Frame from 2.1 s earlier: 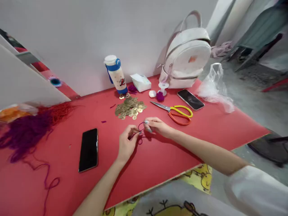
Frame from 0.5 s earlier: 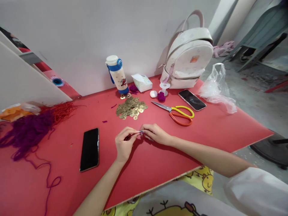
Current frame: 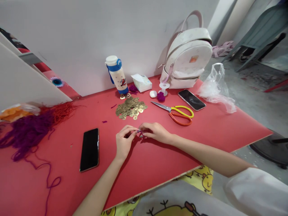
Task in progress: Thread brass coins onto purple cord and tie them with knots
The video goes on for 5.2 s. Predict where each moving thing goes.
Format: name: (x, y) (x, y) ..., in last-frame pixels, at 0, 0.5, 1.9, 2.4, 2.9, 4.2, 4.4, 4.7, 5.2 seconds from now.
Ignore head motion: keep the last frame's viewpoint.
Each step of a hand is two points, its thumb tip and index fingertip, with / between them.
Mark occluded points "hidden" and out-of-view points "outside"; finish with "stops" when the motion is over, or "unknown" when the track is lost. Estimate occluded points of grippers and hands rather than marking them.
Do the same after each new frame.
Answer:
short purple cord: (140, 132) (146, 130) (135, 128) (136, 128) (137, 131) (142, 130) stops
left hand: (138, 130)/(139, 131) (145, 136)/(146, 138) (133, 128)/(135, 128) (134, 129)/(136, 129) (136, 130)/(137, 130) (141, 132)/(142, 132) stops
right hand: (142, 134)/(139, 132) (147, 117)/(146, 125) (139, 138)/(133, 134) (138, 144)/(132, 136) (138, 136)/(140, 139) (145, 126)/(144, 131) (144, 126)/(144, 131) (145, 123)/(145, 129) (145, 123)/(146, 126)

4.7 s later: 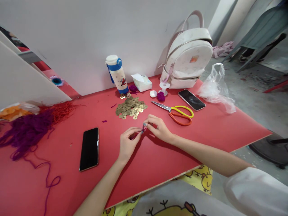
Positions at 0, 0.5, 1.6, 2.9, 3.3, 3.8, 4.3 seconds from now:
right hand: (145, 123)/(145, 129) (145, 123)/(146, 125) (148, 120)/(146, 126) (142, 127)/(142, 128) (141, 131)/(140, 131) stops

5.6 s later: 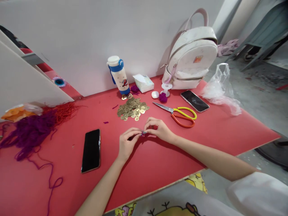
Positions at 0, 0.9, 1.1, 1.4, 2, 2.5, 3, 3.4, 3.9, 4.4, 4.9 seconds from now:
left hand: (141, 134)/(143, 136) (139, 132)/(142, 133) (139, 131)/(141, 132) (139, 132)/(141, 133) (138, 132)/(140, 132) (139, 133)/(141, 133) (140, 134)/(141, 134) (144, 136)/(144, 136) (146, 138)/(147, 137) (142, 134)/(141, 132) (143, 135)/(141, 133)
right hand: (143, 131)/(144, 133) (142, 134)/(144, 135) (143, 133)/(145, 134) (143, 133)/(143, 132) (153, 115)/(151, 114) (142, 132)/(143, 135) (141, 137)/(142, 132) (142, 137)/(147, 140) (144, 136)/(145, 138) (145, 130)/(142, 131) (149, 126)/(151, 135)

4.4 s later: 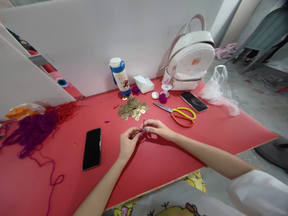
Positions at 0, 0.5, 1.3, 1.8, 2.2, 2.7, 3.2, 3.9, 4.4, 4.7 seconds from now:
short purple cord: (143, 131) (143, 132) (142, 129) (141, 130) (143, 131) (141, 134) (146, 133) (136, 131) (141, 133) (141, 133)
left hand: (142, 132)/(141, 131) (143, 134)/(141, 132) (140, 131)/(140, 131) (139, 131)/(139, 132) (142, 133)/(143, 135) (140, 132)/(140, 135) (143, 135)/(144, 138) (135, 129)/(136, 129) (139, 132)/(140, 132) (138, 131)/(139, 130)
right hand: (145, 128)/(142, 130) (149, 124)/(151, 133) (150, 114)/(150, 117) (140, 139)/(139, 136) (144, 130)/(144, 134) (143, 134)/(143, 139) (148, 120)/(153, 128) (142, 132)/(138, 132) (141, 137)/(142, 141) (142, 130)/(143, 136)

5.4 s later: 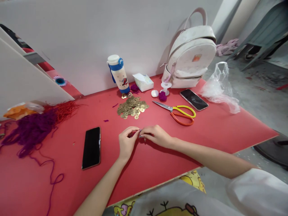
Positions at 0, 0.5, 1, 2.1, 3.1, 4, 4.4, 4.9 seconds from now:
short purple cord: (140, 133) (141, 128) (141, 129) (144, 130) (143, 132) (140, 126) (144, 130) (144, 129)
right hand: (141, 135)/(140, 139) (146, 126)/(143, 129) (144, 125)/(144, 130) (143, 129)/(144, 129) (142, 133)/(144, 131) (141, 132)/(140, 129) (141, 133)/(140, 135) (141, 134)/(140, 131)

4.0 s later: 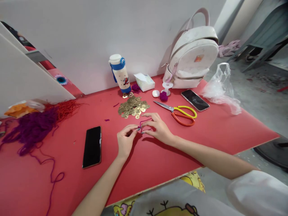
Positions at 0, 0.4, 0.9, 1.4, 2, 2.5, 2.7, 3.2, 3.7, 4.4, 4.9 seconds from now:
short purple cord: (141, 126) (145, 130) (145, 129) (142, 130) (143, 130) (145, 128) (144, 129) (140, 129) (143, 130) (143, 132) (147, 131)
left hand: (138, 129)/(139, 128) (144, 132)/(146, 132) (143, 132)/(144, 132) (141, 131)/(140, 132) (141, 131)/(140, 130) (142, 132)/(144, 132) (140, 130)/(141, 131) (139, 129)/(139, 130) (141, 130)/(142, 131) (141, 130)/(142, 133) (145, 132)/(146, 134)
right hand: (142, 131)/(141, 129) (142, 133)/(141, 135) (142, 133)/(141, 130) (148, 119)/(150, 130) (153, 116)/(155, 129) (154, 110)/(152, 119) (156, 108)/(155, 106) (140, 136)/(140, 134) (146, 129)/(144, 131) (144, 133)/(144, 137) (147, 122)/(153, 128)

